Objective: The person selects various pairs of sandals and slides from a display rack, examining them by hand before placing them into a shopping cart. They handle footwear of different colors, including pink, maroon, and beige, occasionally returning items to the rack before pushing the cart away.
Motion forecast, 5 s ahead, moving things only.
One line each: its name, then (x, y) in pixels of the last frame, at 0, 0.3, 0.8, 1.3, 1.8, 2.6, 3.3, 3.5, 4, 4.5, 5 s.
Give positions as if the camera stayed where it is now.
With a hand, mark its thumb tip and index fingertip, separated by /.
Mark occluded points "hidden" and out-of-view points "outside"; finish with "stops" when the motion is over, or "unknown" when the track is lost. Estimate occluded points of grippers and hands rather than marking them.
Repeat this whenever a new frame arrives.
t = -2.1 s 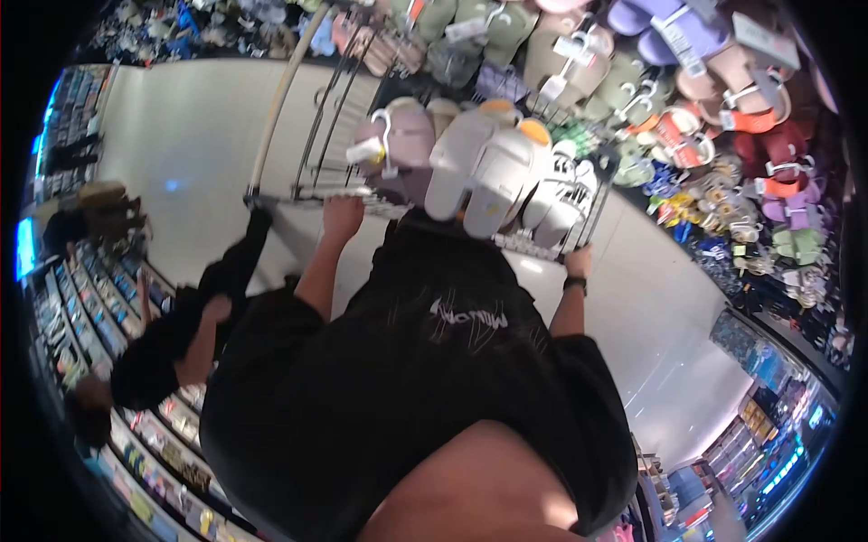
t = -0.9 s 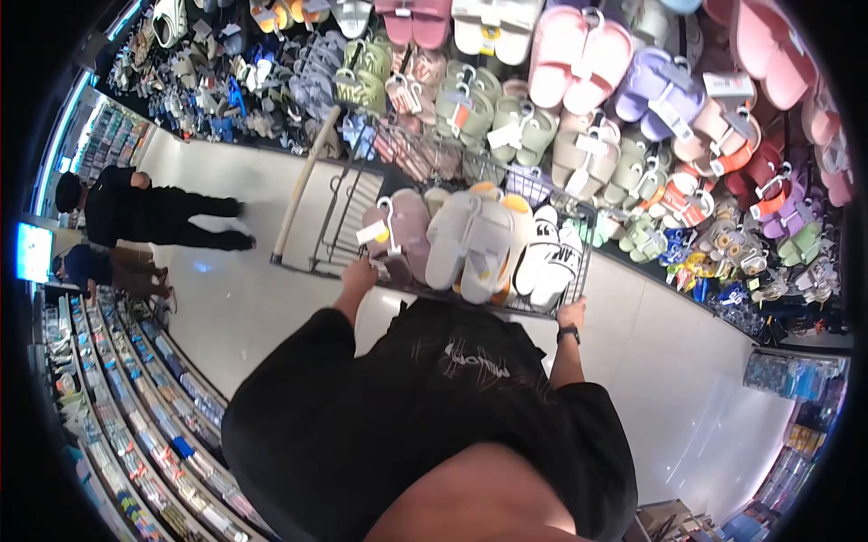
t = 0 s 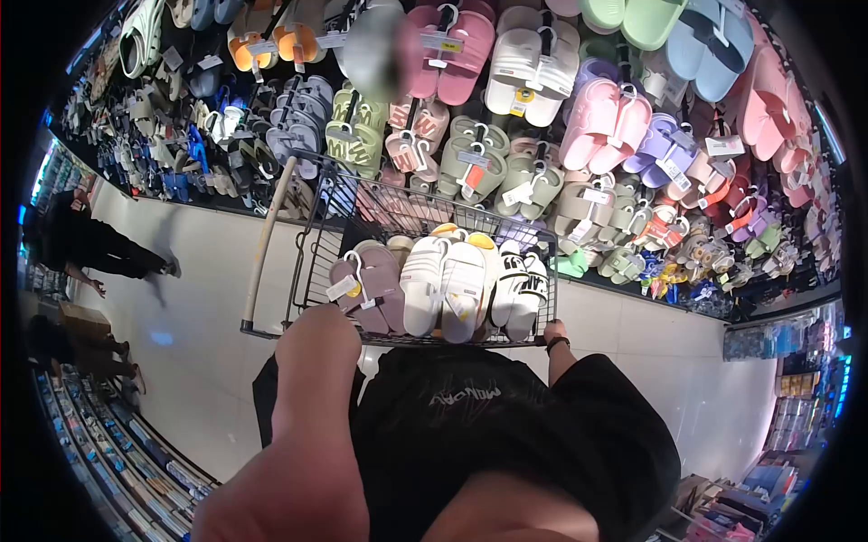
wire shopping cart: (414, 260) (403, 255) (401, 258) (399, 256) (399, 258) (412, 262) (412, 262) (410, 256) (404, 256) (399, 258) (390, 254)
pair of white ribbed slides: (443, 286) (443, 286) (443, 286) (443, 286) (430, 282) (495, 221) (518, 113) (515, 101) (522, 88) stops
right hand: (550, 324)/(550, 322) (542, 320)/(540, 319) (538, 321)/(536, 320) (538, 321)/(539, 320) (538, 326)/(539, 322) (541, 200)/(544, 194) (550, 79)/(549, 85) (553, 68)/(550, 73) (554, 54)/(557, 55) (515, 330)/(516, 327) (492, 331)/(499, 326)

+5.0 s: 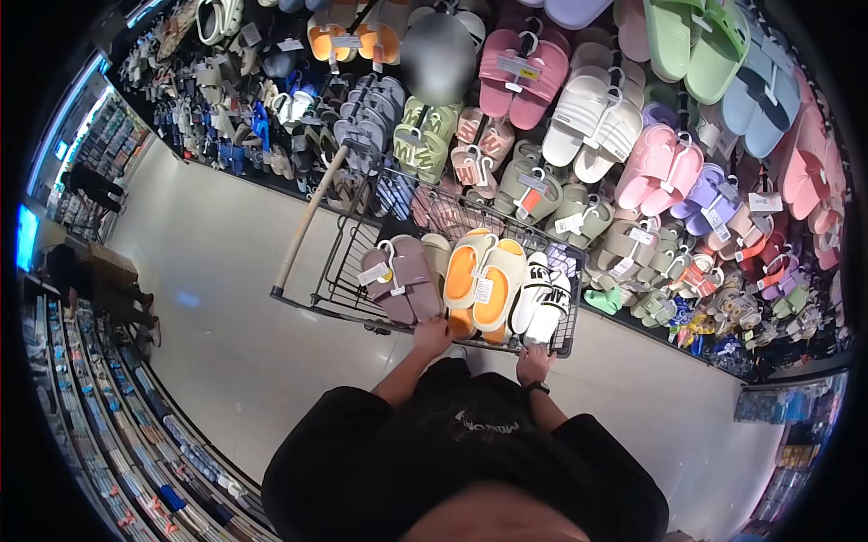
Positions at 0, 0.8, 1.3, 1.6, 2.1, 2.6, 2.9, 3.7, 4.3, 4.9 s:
wire shopping cart: (441, 260) (446, 275) (454, 285) (452, 282) (449, 277) (442, 274) (431, 266) (430, 262) (439, 259) (440, 261)
pair of mauve slides: (400, 279) (400, 279) (400, 279) (400, 279) (400, 279) (400, 279) (400, 279) (398, 273) (416, 231) (497, 123)
left hand: (451, 332)/(444, 328) (421, 358)/(417, 330) unknown
right hand: (524, 349)/(531, 346) (527, 380)/(544, 357) (526, 381)/(545, 359) (523, 376)/(544, 358) (519, 373)/(544, 356) (521, 371)/(544, 355) (522, 370)/(544, 355) (392, 261)/(398, 248) (433, 200)/(440, 207) (535, 91)/(530, 98)

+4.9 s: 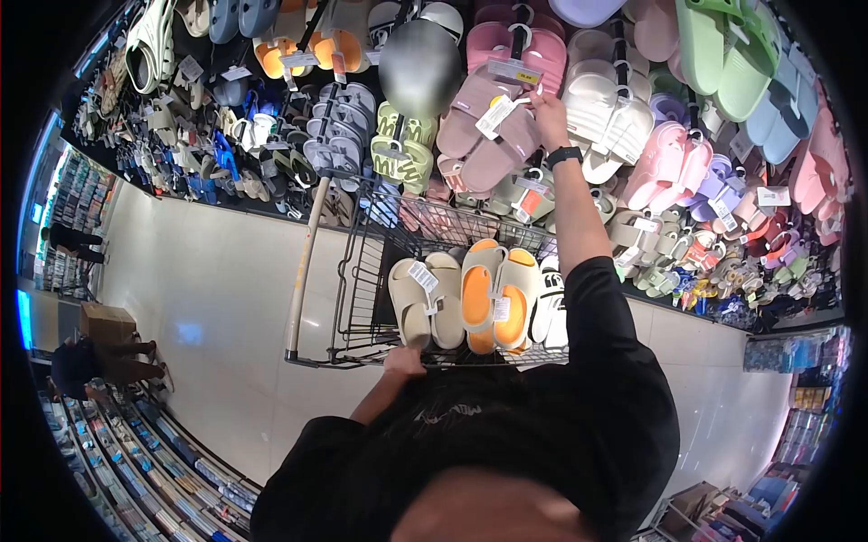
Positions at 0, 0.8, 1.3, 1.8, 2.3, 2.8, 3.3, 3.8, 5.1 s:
wire shopping cart: (445, 282) (444, 276) (442, 279) (439, 278) (440, 276) (445, 277) (442, 278) (438, 278) (424, 293)
pair of mauve slides: (488, 129) (498, 124) (501, 113) (500, 112) (496, 108) (480, 102) (484, 103) (513, 114) (513, 114)
pair of cream and orange slides: (499, 291) (499, 291) (499, 291) (499, 291) (499, 291) (499, 291) (499, 291) (499, 291) (463, 304)
left hand: (422, 368)/(417, 353) (422, 367)/(419, 352) (421, 366)/(417, 351) (421, 366)/(417, 352) (420, 366)/(417, 353) (421, 366)/(417, 353) (422, 368)/(417, 351) (419, 368)/(414, 354) (386, 372)/(381, 361)
right hand: (532, 93)/(526, 100) (533, 84)/(530, 91) (542, 73)/(538, 80) (534, 65)/(533, 72) (530, 54)/(524, 59) (538, 71)/(533, 63) (544, 85)/(548, 62) (492, 342)/(494, 330) (481, 287)/(481, 271)

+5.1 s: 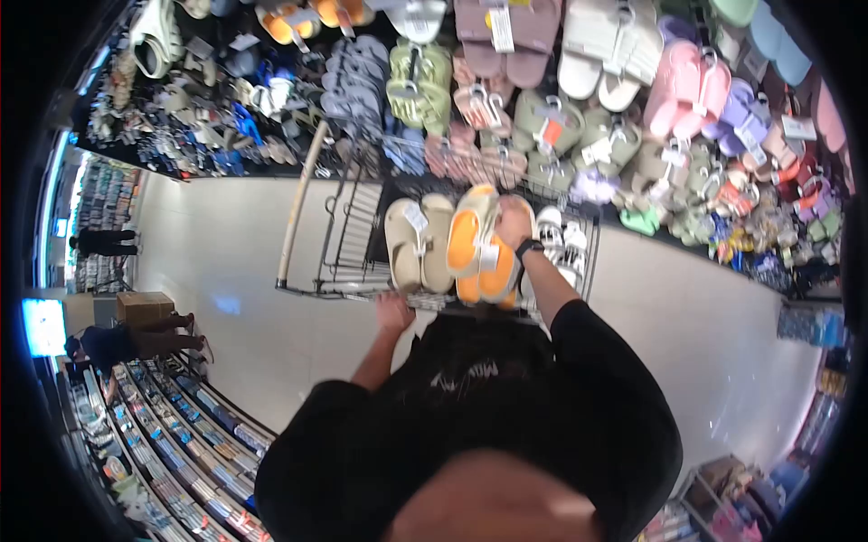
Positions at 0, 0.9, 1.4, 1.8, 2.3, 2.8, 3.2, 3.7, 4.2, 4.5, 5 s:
wire shopping cart: (445, 228) (433, 240) (416, 243) (399, 241) (417, 228) (408, 235) (382, 226) (373, 225) stops
pair of white slides with black lettering: (559, 251) (559, 251) (514, 274) (504, 278) (522, 268) (519, 263) (494, 257) (480, 237) (462, 194) (468, 219) (491, 243)
pair of cream and orange slides: (486, 237) (471, 245) (387, 210) stops
left hand: (408, 310)/(403, 300) (415, 323)/(401, 303) (360, 288)/(357, 288) (355, 280)/(347, 282) (355, 272)/(348, 275) (352, 271)/(349, 276) (337, 265)/(334, 270) (334, 262)/(330, 266) (308, 249)/(306, 251) (304, 244)/(302, 245) (298, 240)/(296, 242)
right hand: (502, 217)/(500, 200) (487, 209)/(483, 198) (536, 294)/(542, 284) (526, 308)/(533, 302) (545, 239)/(557, 227) (537, 236)/(546, 232) (525, 231)/(530, 232) (506, 237)/(512, 231) (485, 195)/(489, 199) (486, 211)/(488, 214) (502, 227)/(503, 233)

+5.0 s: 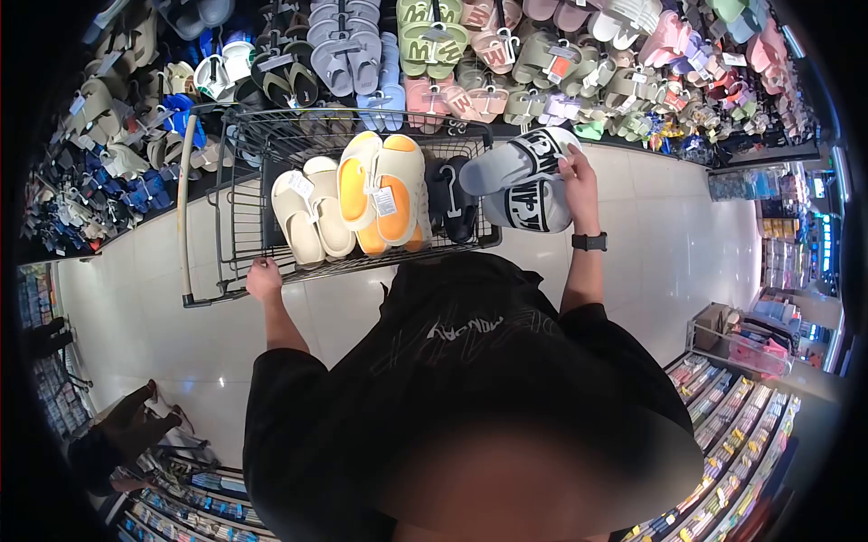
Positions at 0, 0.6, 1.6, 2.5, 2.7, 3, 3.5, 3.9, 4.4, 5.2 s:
wire shopping cart: (346, 196) (337, 197) (329, 193) (326, 187) (328, 185) (324, 181) (320, 182) (318, 191) (319, 193) (275, 201)
pair of white slides with black lettering: (523, 180) (529, 176) (463, 38) outside outside outside stops
pair of cream and orange slides: (381, 187) (381, 187) (381, 187) (381, 187) (381, 187) (381, 187) (381, 187) (381, 187) (381, 187) (296, 196)
left hand: (265, 260)/(262, 263) (265, 260)/(263, 263) (427, 247)/(412, 244) (382, 242)/(378, 247) (381, 236)/(378, 242) (381, 230)/(379, 238) (385, 227)/(380, 233) (369, 254)/(363, 250) (353, 235)/(343, 228) (290, 194)/(280, 188)
right hand: (558, 160)/(557, 166) (563, 163)/(558, 168) outside/(517, 1) outside outside outside (479, 209)/(474, 205) (492, 208)/(492, 204) (458, 226)/(461, 202) (405, 244)/(410, 224)

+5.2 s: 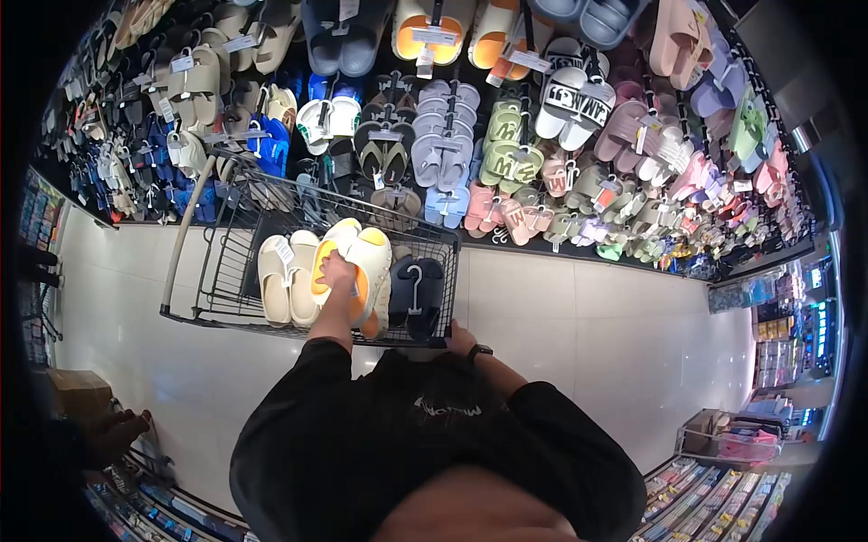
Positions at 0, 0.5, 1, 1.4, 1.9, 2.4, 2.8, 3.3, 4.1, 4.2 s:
wire shopping cart: (323, 264) (286, 259) (286, 259) (286, 259) (286, 259) (286, 259) (286, 259) (286, 259) (286, 259) (279, 258)
pair of cream and orange slides: (351, 267) (342, 262) (422, 236) (479, 189) (510, 106) (524, 94) (536, 92) (515, 90) (519, 74) (519, 74)
left hand: (347, 263)/(337, 254) (334, 274)/(327, 260) (428, 251)/(415, 243) (487, 207)/(476, 192) (459, 227)/(445, 213) (451, 247)/(441, 239) (478, 233)/(471, 225) (466, 236)/(459, 229) (401, 285)/(391, 282) (370, 304)/(361, 301)
right hand: (445, 338)/(453, 321) (431, 271)/(438, 255) (440, 213)/(448, 205) (500, 164)/(499, 158) (524, 87)/(523, 87) (539, 53)/(532, 49) (529, 37)/(529, 35) (525, 43)/(522, 42) (572, 91)/(568, 89) (547, 121)/(544, 120)

